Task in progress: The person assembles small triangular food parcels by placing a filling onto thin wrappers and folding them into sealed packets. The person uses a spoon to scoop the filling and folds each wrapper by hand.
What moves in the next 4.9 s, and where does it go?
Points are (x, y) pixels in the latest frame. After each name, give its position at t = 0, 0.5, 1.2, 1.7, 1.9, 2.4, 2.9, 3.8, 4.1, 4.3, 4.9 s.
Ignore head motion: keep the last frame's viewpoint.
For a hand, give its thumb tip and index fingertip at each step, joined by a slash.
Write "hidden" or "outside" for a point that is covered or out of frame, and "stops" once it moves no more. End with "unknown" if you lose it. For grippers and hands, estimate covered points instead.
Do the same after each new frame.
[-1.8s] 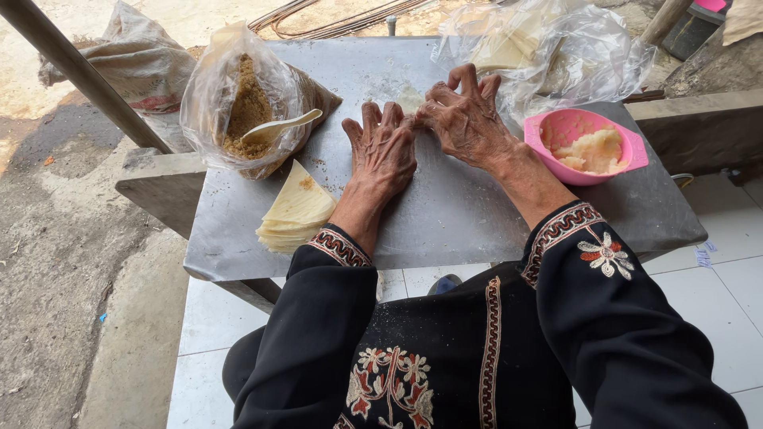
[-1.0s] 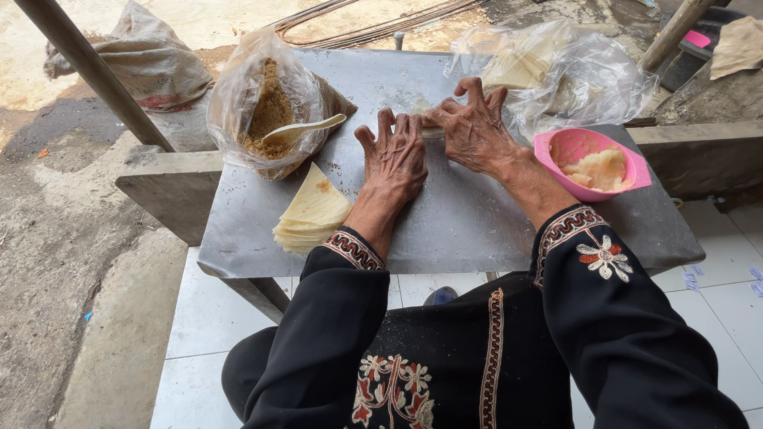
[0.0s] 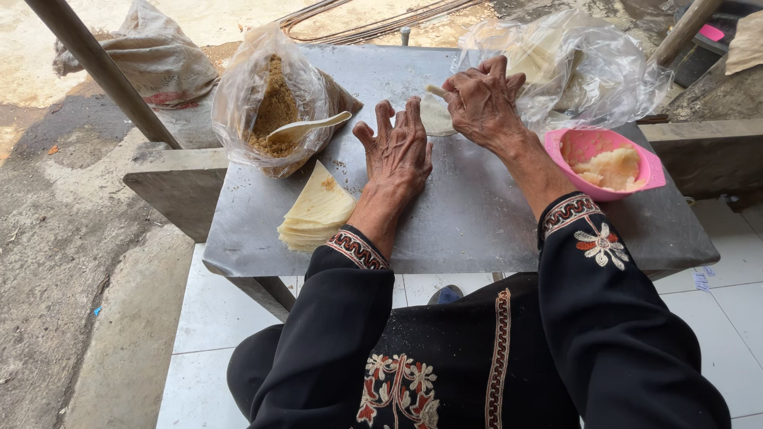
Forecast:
white plastic spoon: (309, 125) (309, 125) (309, 125) (309, 125) (309, 125) (309, 125) (296, 111) (401, 122) (492, 176) (506, 200) (497, 207)
thin triangular pastry wrapper: (436, 118) (436, 118) (428, 122) (452, 193) (465, 223) (464, 210) stops
left hand: (426, 151)/(415, 103) (425, 153)/(414, 111) (413, 130)/(415, 77) (457, 130)/(462, 101) (476, 172)/(485, 144) (454, 260)/(429, 230) (441, 256)/(423, 228) (432, 247)/(418, 228) (435, 252)/(428, 223) (441, 253)/(431, 228) (446, 240)/(435, 233)
right hand: (446, 96)/(447, 90) (528, 153)/(529, 138) (437, 135)/(441, 132) (466, 191)/(472, 184) (473, 227)/(477, 214) (368, 155)/(356, 107) (302, 110)/(302, 110) (431, 112)/(418, 121) (524, 170)/(512, 166) (535, 192)/(524, 183) (530, 218)/(520, 202)

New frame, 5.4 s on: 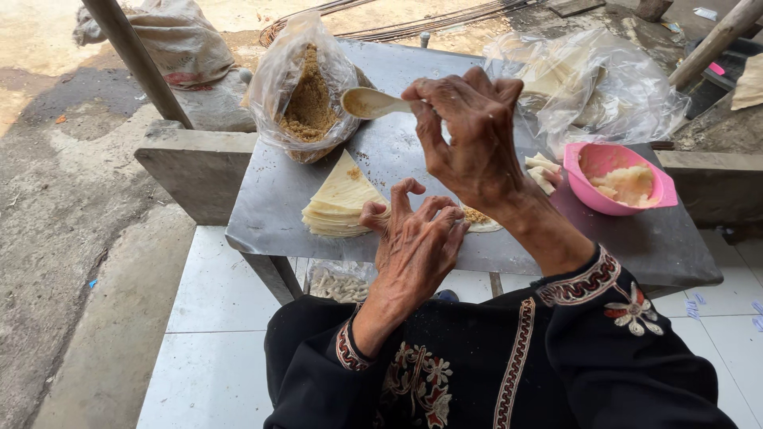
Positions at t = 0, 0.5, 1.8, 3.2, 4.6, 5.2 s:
white plastic spoon: (389, 105) (328, 122) stops
thin triangular pastry wrapper: (478, 219) (478, 219) (480, 210) (472, 217) (465, 211) (464, 208)
left hand: (464, 230)/(458, 218) (468, 231)/(458, 219) (472, 232)/(475, 227) (447, 242)/(466, 223) (454, 227)/(464, 212) (458, 229)/(463, 224)
right hand: (414, 111)/(410, 102) (507, 169)/(502, 159) (502, 230)/(504, 214) (482, 258)/(480, 229) (477, 225)/(478, 211) (479, 230)/(474, 215)

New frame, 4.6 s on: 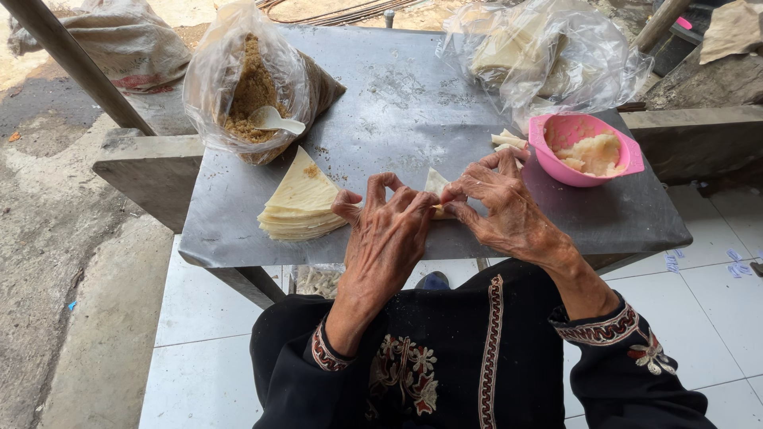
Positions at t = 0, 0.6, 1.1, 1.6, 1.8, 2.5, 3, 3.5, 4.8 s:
left hand: (424, 216)/(432, 199) (427, 218)/(432, 212) (427, 214)/(432, 202) (422, 218)/(431, 209) (421, 210)/(427, 202) (416, 212)/(428, 200) (415, 212)/(424, 199) (414, 209)/(425, 193) (397, 214)/(425, 178)
right hand: (447, 211)/(446, 197) (449, 216)/(442, 201) (448, 217)/(447, 207) (450, 215)/(447, 205) (449, 210)/(448, 201) (442, 207)/(443, 195) (445, 201)/(442, 189) (441, 198)/(441, 185) (462, 199)/(438, 175)

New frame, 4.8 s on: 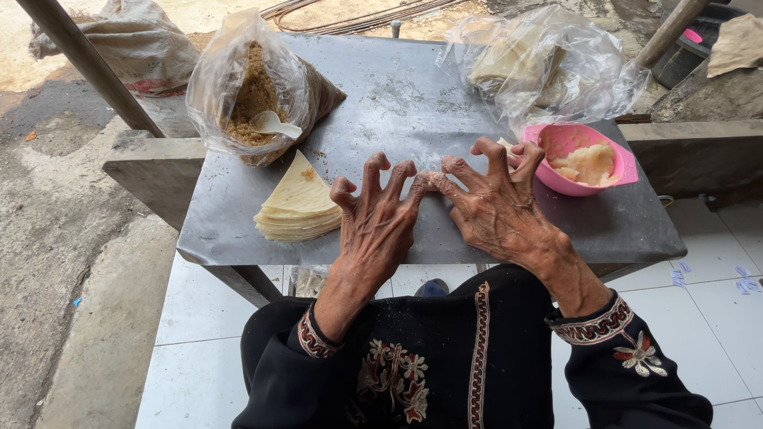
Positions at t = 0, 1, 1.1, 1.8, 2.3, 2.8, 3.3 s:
thin triangular pastry wrapper: hidden (438, 167) (439, 165) (496, 146) hidden hidden hidden
bunch of rolled pastry parcels: (509, 151) (509, 151) (509, 151) (509, 151) (499, 148) (484, 156) (463, 321)
left hand: (394, 219)/(421, 184) (390, 207)/(412, 151) (395, 201)/(414, 147) (417, 197)/(412, 151) (417, 203)/(412, 154) (424, 222)/(418, 171) (339, 312)/(341, 288)
right hand: (457, 205)/(433, 181) (451, 182)/(436, 152) (445, 179)/(439, 154) (507, 153)/(522, 138) (511, 171)/(509, 135) (501, 175)/(486, 146) (471, 346)/(444, 314)

